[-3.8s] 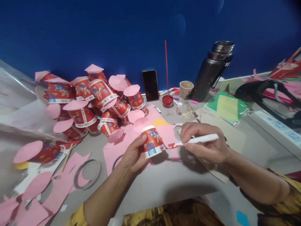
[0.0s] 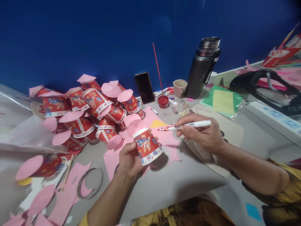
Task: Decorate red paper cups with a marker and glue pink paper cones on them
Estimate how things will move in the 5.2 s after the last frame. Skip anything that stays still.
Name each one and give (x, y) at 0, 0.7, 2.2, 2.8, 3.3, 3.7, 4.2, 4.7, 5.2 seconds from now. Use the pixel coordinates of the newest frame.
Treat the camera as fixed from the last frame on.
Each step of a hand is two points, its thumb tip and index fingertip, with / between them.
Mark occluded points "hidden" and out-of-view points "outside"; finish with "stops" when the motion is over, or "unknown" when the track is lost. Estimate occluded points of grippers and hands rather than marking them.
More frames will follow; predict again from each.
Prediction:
white marker with red tip: (184, 126) (184, 136) (178, 143) (182, 136) (180, 124) (175, 119) (181, 140) (180, 142) (175, 152)
pink paper cone: (136, 127) (142, 124) (142, 124) (140, 123) (141, 124) (142, 124) (139, 125) (140, 127) (138, 128)
left hand: (136, 143)/(147, 132) (139, 137)/(150, 132) (137, 140)/(148, 129) (135, 139)/(146, 132) (139, 142)/(144, 136) (146, 140)/(146, 132) (144, 140)/(145, 132) (146, 141)/(145, 131) (148, 140)/(143, 132)
right hand: (179, 128)/(175, 128) (176, 140)/(175, 140) (171, 147)/(171, 147) (173, 140)/(173, 140) (175, 126)/(174, 126) (176, 118)/(174, 117) (178, 139)/(176, 138) (178, 142)/(176, 143) (172, 153)/(171, 158)

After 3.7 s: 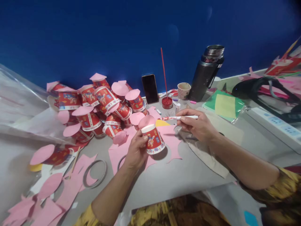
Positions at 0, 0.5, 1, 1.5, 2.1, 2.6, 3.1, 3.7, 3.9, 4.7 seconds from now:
white marker with red tip: (178, 118) (183, 137) (182, 139) (177, 148) (176, 149) (177, 148) (172, 153) (181, 143) (185, 137) (182, 146)
pink paper cone: (147, 121) (145, 122) (145, 124) (143, 125) (144, 125) (144, 125) (144, 127) (144, 124) (145, 123) (146, 123)
right hand: (179, 117)/(177, 117) (180, 136)/(179, 136) (180, 139)/(179, 140) (175, 149)/(173, 153) (173, 150)/(172, 154) (174, 148)/(172, 151) (169, 154)/(166, 158) (178, 143)/(178, 145) (182, 135)/(182, 138) (177, 147)/(176, 150)

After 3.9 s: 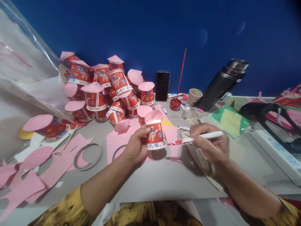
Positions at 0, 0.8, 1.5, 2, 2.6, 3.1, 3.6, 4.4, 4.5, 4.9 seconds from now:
white marker with red tip: (195, 139) (193, 146) (197, 139) (193, 144) (196, 139) (194, 142) (197, 138) (196, 142) (195, 143) (194, 144)
pink paper cone: (154, 116) (155, 117) (154, 116) (155, 116) (156, 115) (156, 115) (157, 116) (158, 118) stops
left hand: (152, 129)/(154, 126) (153, 131)/(155, 127) (148, 129)/(153, 126) (148, 130)/(154, 126) (146, 127)/(158, 126) (145, 128)/(158, 127) (147, 123)/(158, 126) (148, 130)/(159, 127) stops
right hand: (193, 136)/(191, 140) (186, 146)/(185, 149) (194, 137)/(193, 140) (189, 142)/(189, 146) (193, 137)/(192, 140) (189, 140)/(189, 144) (195, 135)/(193, 139) (191, 142)/(191, 146) (190, 142)/(190, 147) (188, 144)/(189, 148)

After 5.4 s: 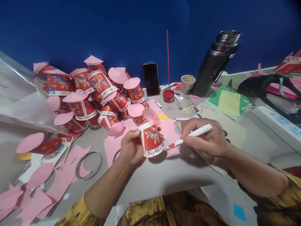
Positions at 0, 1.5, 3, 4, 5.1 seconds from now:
red paper cup: (152, 139) (153, 139) (148, 141) (148, 142) (159, 142)
white marker with red tip: (188, 137) (191, 134) (189, 135) (189, 134) (191, 132)
pink paper cone: (151, 117) (145, 117) (143, 119) (145, 120) (170, 130)
left hand: (141, 131)/(153, 125) (142, 126)/(153, 125) (137, 128)/(151, 124) (136, 130)/(150, 125) (164, 156)/(153, 119)
right hand: (182, 138)/(183, 142) (183, 136)/(185, 139) (185, 136)/(185, 137) stops

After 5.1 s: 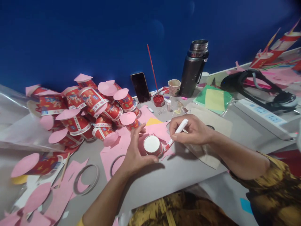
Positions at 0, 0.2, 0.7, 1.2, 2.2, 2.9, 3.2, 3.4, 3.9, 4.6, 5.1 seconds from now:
red paper cup: (152, 146) (150, 143) (144, 143) (142, 146) (141, 147) (139, 142) (142, 141) (143, 140) (144, 138) (145, 138) (143, 145)
white marker with red tip: (177, 133) (178, 131) (175, 133) (168, 141) (166, 142) (180, 104) (173, 97) (180, 89) (168, 98) (168, 101) (171, 102)
left hand: (157, 159)/(144, 125) (157, 150)/(144, 125) (139, 141)/(143, 129) (143, 144)/(145, 131) (143, 143)/(144, 131) (147, 142)/(140, 130) (150, 143)/(142, 131) (150, 142)/(142, 130) (149, 140)/(142, 129) (153, 142)/(140, 123) (119, 131)/(133, 125)
right hand: (171, 138)/(174, 138) (172, 134)/(175, 134) (172, 135)/(174, 137) (169, 142)/(170, 144) (169, 141)/(170, 146) (179, 104)/(177, 102) (177, 97)/(174, 97) (181, 94)/(180, 93) (169, 101)/(169, 100) (173, 107)/(172, 108) (164, 122)/(167, 124)

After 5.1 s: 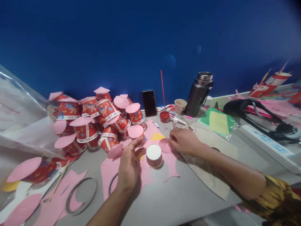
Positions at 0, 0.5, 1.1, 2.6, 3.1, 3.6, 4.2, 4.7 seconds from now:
pink paper cone: (166, 146) (155, 148) (152, 148) (154, 151) stops
left hand: (130, 143)/(141, 139) (143, 145)/(144, 158) (148, 151)/(140, 160) (147, 150)/(146, 143) (150, 152)/(153, 143) (152, 154)/(153, 143) (147, 150)/(148, 146) (148, 148)/(145, 145)
right hand: (170, 139)/(173, 141) (165, 148)/(163, 150) (163, 145)/(156, 137) (153, 156)/(150, 144) (156, 158)/(154, 141) (157, 158)/(153, 142) stops

